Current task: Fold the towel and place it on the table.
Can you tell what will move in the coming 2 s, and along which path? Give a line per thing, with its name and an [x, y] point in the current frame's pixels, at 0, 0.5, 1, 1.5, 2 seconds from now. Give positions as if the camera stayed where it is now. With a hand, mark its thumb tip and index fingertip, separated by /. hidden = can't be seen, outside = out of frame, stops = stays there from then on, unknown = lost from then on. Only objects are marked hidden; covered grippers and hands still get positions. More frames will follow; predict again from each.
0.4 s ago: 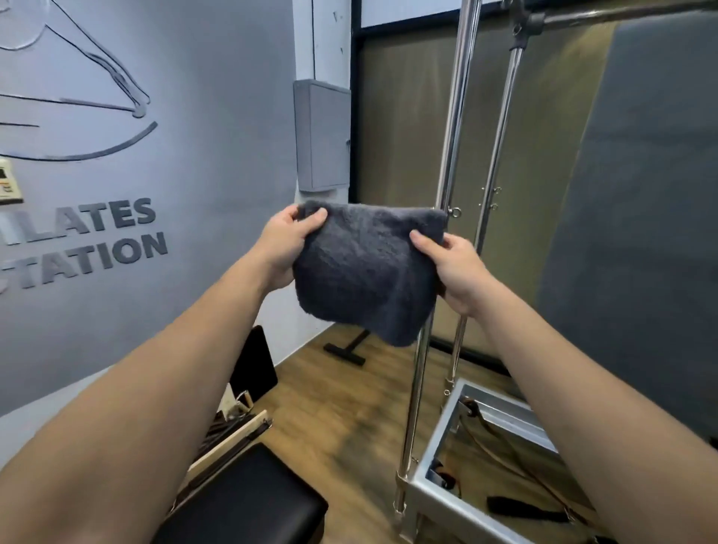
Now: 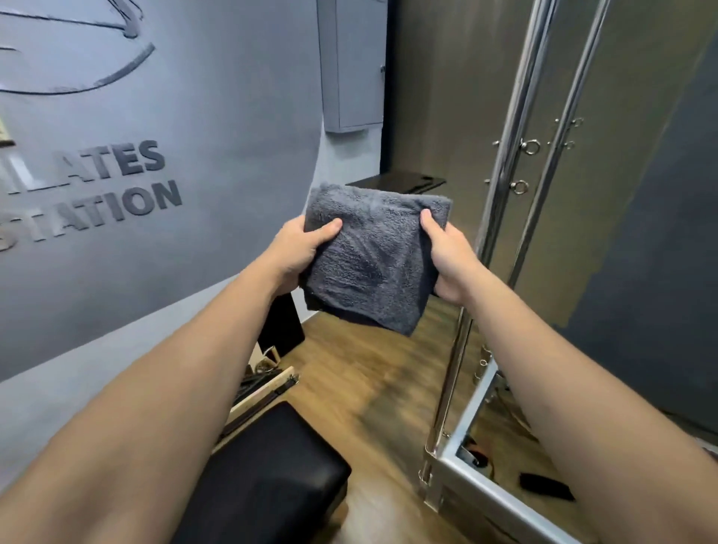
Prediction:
dark gray towel: [372, 258] [343, 210] [341, 187] [349, 167] [358, 170]
left hand: [341, 225]/[341, 221] [324, 186]/[327, 182] [326, 174]/[326, 162] [337, 157]/[339, 151] [349, 160]/[350, 155]
right hand: [419, 210]/[405, 217] [370, 204]/[374, 199] [365, 177]/[362, 173] [366, 157]/[365, 155] [374, 163]/[374, 160]

